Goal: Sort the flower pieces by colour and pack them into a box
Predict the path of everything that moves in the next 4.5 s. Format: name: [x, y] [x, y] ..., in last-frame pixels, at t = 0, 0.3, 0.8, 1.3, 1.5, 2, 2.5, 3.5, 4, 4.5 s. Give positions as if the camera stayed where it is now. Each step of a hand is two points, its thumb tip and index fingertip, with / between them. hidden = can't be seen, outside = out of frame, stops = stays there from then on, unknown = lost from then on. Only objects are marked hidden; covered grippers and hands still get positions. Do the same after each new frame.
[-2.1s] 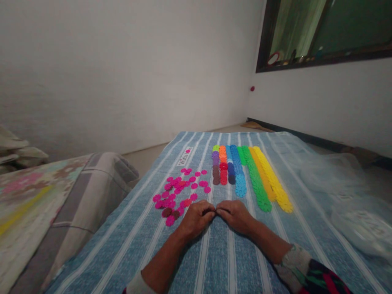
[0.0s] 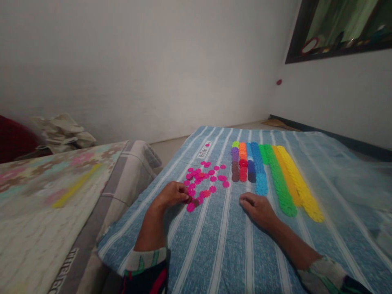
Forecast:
brown flower piece: [187, 198] [188, 197] [185, 196] [180, 192] [182, 192] hidden hidden hidden [187, 186] [188, 184]
left hand: [189, 199]/[188, 200] [190, 203]/[188, 202] [188, 197]/[183, 197] [182, 192]/[181, 193] [182, 193]/[185, 194] [184, 196]/[191, 188] [186, 194]/[191, 191] [186, 192]/[189, 192] [186, 189]/[189, 191] [186, 187]/[186, 191]

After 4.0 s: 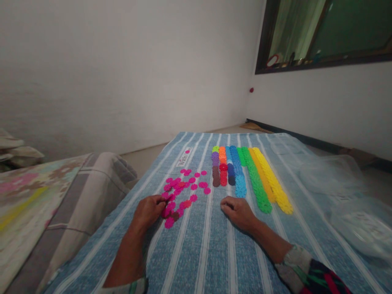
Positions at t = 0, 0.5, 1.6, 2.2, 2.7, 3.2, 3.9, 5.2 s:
brown flower piece: [165, 202] [166, 199] [172, 197] [191, 201] [211, 207] [214, 208] [213, 207] [216, 185]
left hand: [165, 205]/[168, 206] [164, 202]/[164, 207] [172, 201]/[170, 205] [189, 204]/[187, 209] [210, 211]/[209, 215] [213, 210]/[211, 214] [214, 205]/[214, 205] [212, 187]/[217, 185]
right hand: [223, 206]/[220, 210] [224, 206]/[220, 210] [223, 207]/[220, 209] [223, 206]/[220, 209] [216, 213]/[211, 211] [217, 209]/[215, 214] [217, 207]/[215, 211] [219, 206]/[215, 199]

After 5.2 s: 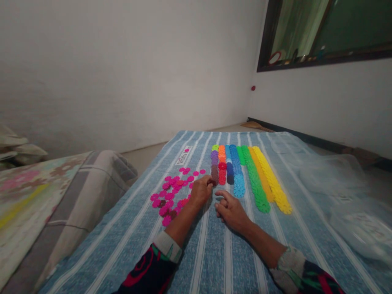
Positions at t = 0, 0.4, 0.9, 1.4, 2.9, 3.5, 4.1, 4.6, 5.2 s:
brown flower piece: hidden hidden hidden [172, 219] [161, 208] [165, 208] stops
left hand: [210, 186]/[216, 184] [211, 184]/[216, 185] [196, 183]/[198, 186] [170, 217]/[171, 217] [158, 216]/[159, 214] [166, 209]/[164, 212] [168, 209]/[165, 212] [162, 210]/[156, 209] [161, 205]/[157, 205]
right hand: [216, 205]/[213, 198] [216, 208]/[212, 204] [216, 210]/[213, 209] [215, 212]/[214, 211] stops

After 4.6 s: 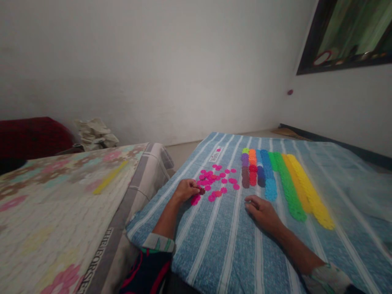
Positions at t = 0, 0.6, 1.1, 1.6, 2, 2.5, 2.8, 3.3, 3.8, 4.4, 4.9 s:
brown flower piece: [202, 191] [202, 191] [202, 191] [203, 189] [203, 188] [239, 195] [246, 197] [244, 185] stops
left hand: [200, 191]/[196, 190] [200, 187]/[197, 187] [203, 190]/[202, 191] [203, 192]/[202, 193] [202, 191]/[202, 190] [237, 198]/[235, 196] [246, 199]/[243, 198] [242, 187]/[246, 187] [244, 182]/[248, 186] [199, 183]/[201, 184] [196, 190]/[199, 189]
right hand: [247, 205]/[244, 203] [248, 205]/[244, 203] [247, 205]/[244, 204] [247, 203]/[244, 202] [247, 202]/[243, 200] [245, 199]/[243, 201] [248, 197]/[244, 201] [252, 194]/[248, 193] [251, 197]/[247, 197] [251, 199]/[247, 199] [251, 200]/[247, 200]

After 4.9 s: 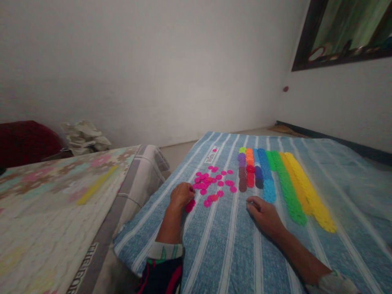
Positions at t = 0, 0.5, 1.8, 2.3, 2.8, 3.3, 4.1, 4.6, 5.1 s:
brown flower piece: [193, 192] [195, 189] [199, 180] [199, 180] [199, 179] [200, 176] [247, 195] [249, 195] [243, 184]
left hand: [191, 195]/[194, 194] [197, 189]/[194, 189] [199, 180]/[199, 183] [198, 178]/[198, 181] [199, 182]/[199, 182] [201, 177]/[198, 178] [246, 196]/[245, 198] [246, 196]/[248, 199] [241, 184]/[245, 187]
right hand: [249, 205]/[246, 204] [249, 205]/[245, 204] [248, 205]/[245, 204] [248, 205]/[245, 204] [248, 204]/[245, 203] [247, 202]/[244, 201] [248, 200]/[243, 199] [249, 199]/[244, 199] [249, 200]/[246, 189]

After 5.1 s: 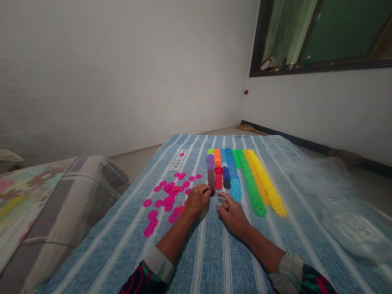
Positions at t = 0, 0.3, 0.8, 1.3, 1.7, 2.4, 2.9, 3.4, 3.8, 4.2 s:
left hand: [210, 192]/[214, 194] [209, 191]/[212, 193] [208, 191]/[210, 191] [208, 195]/[209, 194] [207, 197]/[209, 196] [208, 197]/[210, 196] [207, 193]/[209, 195] [201, 192]/[204, 194] [200, 191]/[202, 193] [198, 192]/[201, 193]
right hand: [219, 207]/[215, 197] [218, 208]/[214, 199] [219, 208]/[214, 199] [217, 208]/[216, 191] [213, 205]/[209, 195] [213, 205]/[209, 196] [213, 203]/[209, 192] [215, 211]/[211, 203] [214, 210]/[210, 206] [215, 210]/[211, 208]

